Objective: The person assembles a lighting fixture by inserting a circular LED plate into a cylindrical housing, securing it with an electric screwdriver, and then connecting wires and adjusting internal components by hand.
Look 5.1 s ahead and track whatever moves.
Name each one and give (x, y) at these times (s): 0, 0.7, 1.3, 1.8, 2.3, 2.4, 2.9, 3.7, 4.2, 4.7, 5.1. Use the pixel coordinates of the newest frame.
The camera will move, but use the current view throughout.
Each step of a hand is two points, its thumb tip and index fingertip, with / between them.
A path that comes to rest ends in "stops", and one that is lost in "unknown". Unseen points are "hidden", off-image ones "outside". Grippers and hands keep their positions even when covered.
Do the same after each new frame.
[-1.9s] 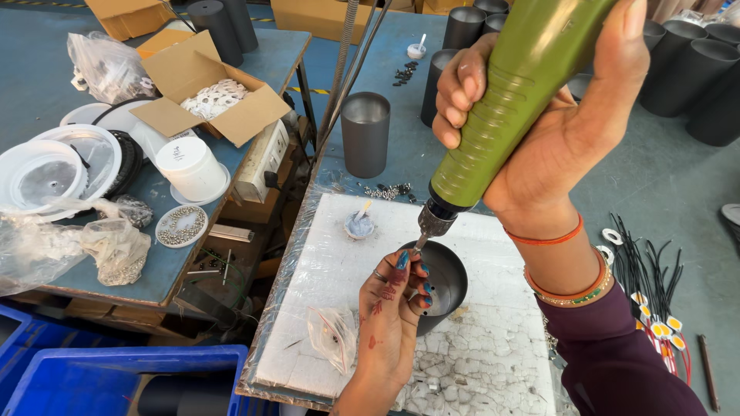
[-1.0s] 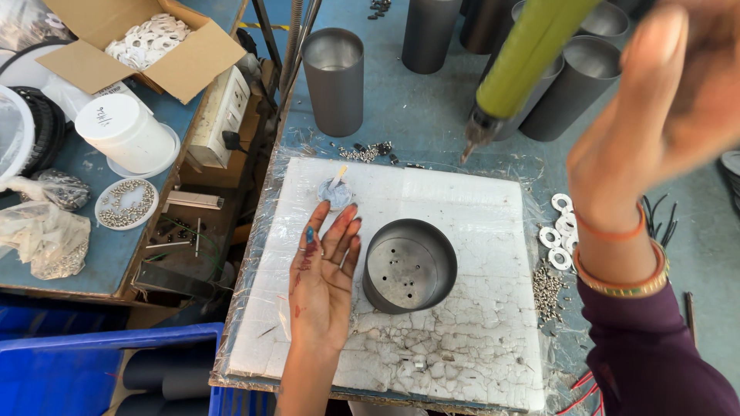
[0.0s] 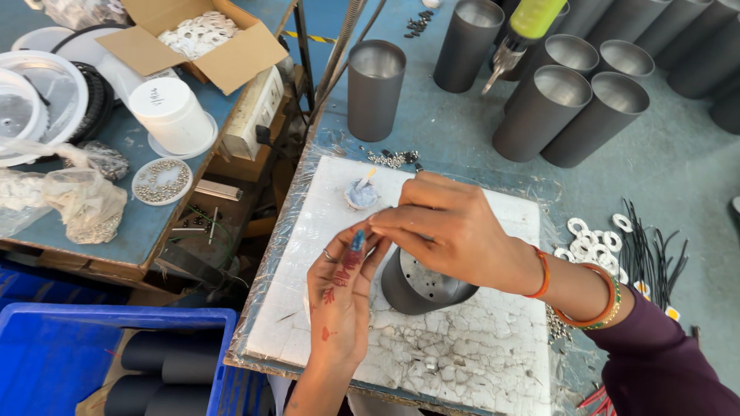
black cylindrical housing: (425, 281) (425, 281) (425, 281) (425, 281) (414, 264) (414, 265) (413, 264) (430, 273) (431, 293) (439, 315) (442, 314)
tiny metal screw: (369, 224) (368, 232) (393, 231) (415, 251) hidden hidden hidden hidden hidden hidden hidden
left hand: (354, 243)/(373, 220) (360, 252)/(374, 238) (389, 256)/(397, 231) (360, 254)/(361, 234) (367, 269)/(368, 243) (368, 270)/(370, 243) (366, 269)/(372, 246) (433, 320)/(397, 245) (429, 335)/(399, 255) (437, 341)/(407, 272) (442, 340)/(412, 270)
right hand: (381, 234)/(377, 223) (391, 244)/(378, 229) (416, 249)/(406, 231) (445, 260)/(439, 251) (432, 269)/(430, 265) (430, 268)/(431, 264) (424, 266)/(431, 263) (476, 219)/(477, 209) (471, 255)/(473, 247) (442, 329)/(449, 294) (443, 329)/(453, 286)

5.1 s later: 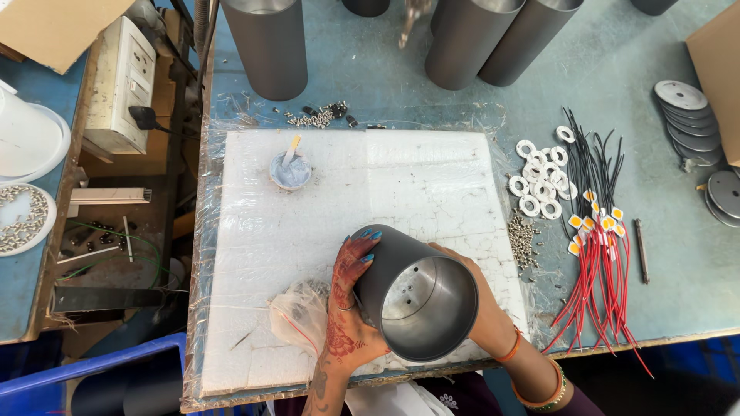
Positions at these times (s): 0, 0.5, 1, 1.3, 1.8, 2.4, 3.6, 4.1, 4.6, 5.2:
green electric screwdriver: (413, 14) (413, 14) (413, 14) (413, 14) (530, 17) (577, 159) (524, 178) (521, 190) (622, 129) (663, 234)
black cylindrical housing: (416, 295) (407, 281) (401, 267) (402, 260) (400, 251) (390, 260) (387, 268) (388, 260) (389, 264) (402, 298)
left hand: (421, 320)/(373, 258) (420, 310)/(363, 244) (413, 304)/(353, 234) (411, 299)/(354, 226) (414, 294)/(356, 221) (403, 304)/(348, 230) (400, 304)/(345, 236) (406, 298)/(345, 230) (404, 302)/(343, 234) (411, 320)/(355, 253)
right hand: (419, 303)/(420, 253) (426, 284)/(424, 246) (453, 222)/(441, 216) (513, 75)/(517, 18) outside (708, 244)/(514, 133) (489, 283)/(409, 180) (510, 277)/(412, 190) (734, 198)/(530, 131) outside

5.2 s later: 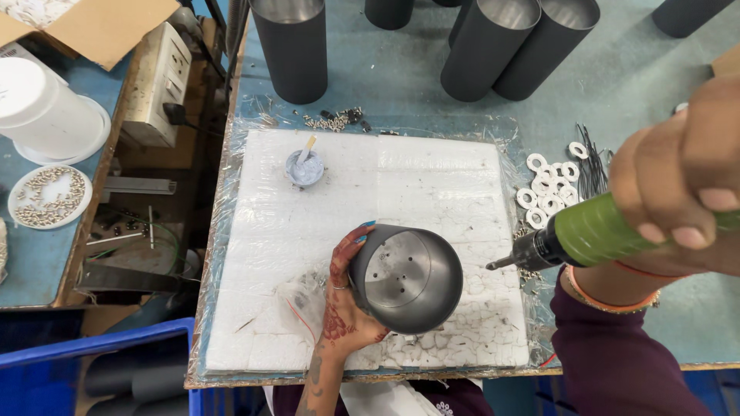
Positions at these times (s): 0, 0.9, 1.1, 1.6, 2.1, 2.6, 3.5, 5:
green electric screwdriver: (647, 220) (649, 94) (658, 98) outside stops
black cylindrical housing: (406, 278) (410, 237) (400, 239) (404, 244) (404, 244) (396, 265) (390, 225) (413, 242)
left hand: (414, 311)/(365, 239) (399, 292)/(329, 251) (403, 294)/(341, 240) (361, 324)/(337, 304) (432, 303)/(339, 221) (439, 317)/(459, 297) (392, 260)/(370, 186) (429, 280)/(415, 199)
right hand: outside/(729, 198) (680, 142)/(592, 91) (687, 136)/(603, 79) (481, 207)/(475, 190) (482, 242)/(470, 238) (483, 242)/(471, 239) (474, 237)/(465, 235) (476, 234)/(470, 230)

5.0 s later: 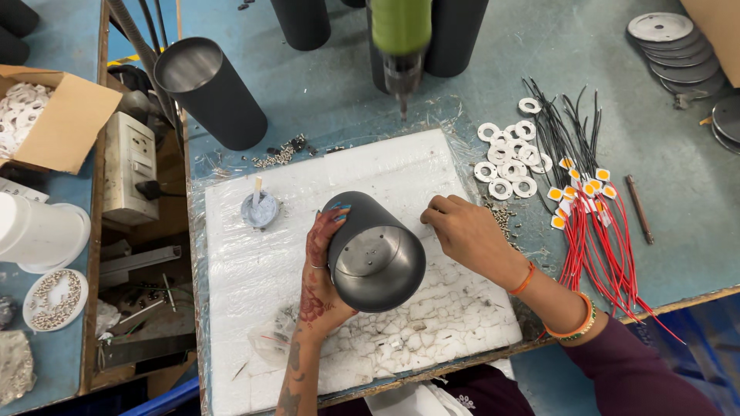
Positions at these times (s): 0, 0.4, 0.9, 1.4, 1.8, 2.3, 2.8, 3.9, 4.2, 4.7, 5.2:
black cylindrical housing: (372, 252) (367, 252) (366, 251) (325, 243) (307, 261) (311, 265) (312, 261) (351, 231) stops
small clear zip bag: (273, 337) (273, 337) (273, 337) (273, 337) (273, 337) (273, 337) (273, 337) (277, 357) (75, 358) hidden hidden
left hand: (389, 286)/(344, 218) (387, 287)/(343, 218) (386, 287)/(342, 217) (289, 280)/(297, 247) (256, 295)/(279, 254) (255, 295)/(295, 251) (259, 299)/(284, 257) (245, 379)/(259, 346) outside/(10, 343) outside (126, 264)/(76, 215)
right hand: (435, 224)/(428, 222) (436, 224)/(428, 223) (437, 227)/(428, 225) (433, 225)/(428, 224) (431, 227)/(425, 225) (432, 228)/(426, 225) (432, 229)/(428, 227) (441, 230)/(435, 220) (451, 224)/(446, 212) (438, 226)/(435, 215) (454, 211)/(445, 209)

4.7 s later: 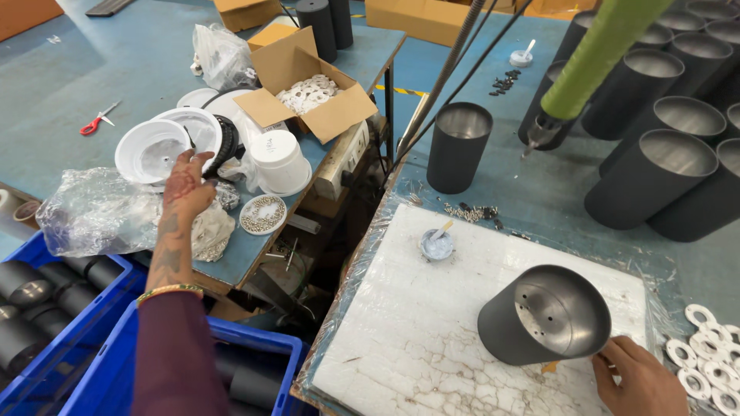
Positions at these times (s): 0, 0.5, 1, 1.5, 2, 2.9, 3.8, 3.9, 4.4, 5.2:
LED chip with red and black wires: hidden hidden outside outside outside hidden (480, 333) (422, 289) (391, 261) (388, 265)
left hand: (214, 183)/(210, 152) (354, 220)/(354, 172) (457, 345)/(457, 297) (430, 333)/(432, 305) (424, 325)/(432, 301) (458, 347)/(462, 328) (459, 343)/(469, 332) (414, 307)/(421, 297) (391, 280)/(391, 271) (386, 280)/(384, 272)
right hand: (594, 358)/(596, 345) (645, 358)/(634, 349) outside outside outside outside (585, 353)/(632, 313) (601, 344)/(654, 266) (555, 242)/(529, 256) (451, 225)/(448, 220)

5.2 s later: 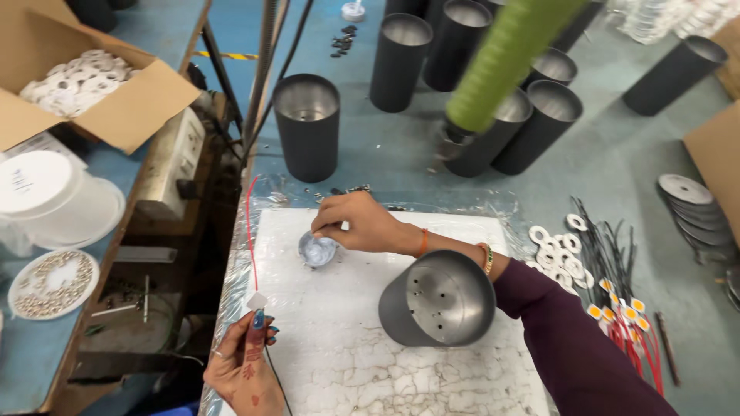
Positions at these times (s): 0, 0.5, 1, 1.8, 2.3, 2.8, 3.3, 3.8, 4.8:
LED chip with red and black wires: (257, 302) (260, 296) (260, 299) (270, 285) (284, 255) (285, 258) (289, 258) (286, 259) (274, 256)
small wooden paste stick: (319, 236) (321, 242) (317, 256) (322, 234) (322, 206) (303, 231) (298, 245) (298, 260) (312, 262)
left hand: (258, 322)/(254, 312) (263, 317)/(260, 307) (264, 319)/(262, 310) (268, 308)/(269, 293) (283, 278)/(284, 266) (285, 278)/(285, 265) (285, 278)/(291, 267) (284, 278)/(291, 268) (272, 278)/(275, 265)
right hand: (320, 236)/(315, 231) (325, 238)/(319, 232) (324, 258)/(315, 254) (330, 222)/(325, 219) (335, 191)/(330, 192) (315, 210)/(311, 211) (309, 236)/(305, 233) (316, 264)/(311, 259) (337, 265)/(320, 262)

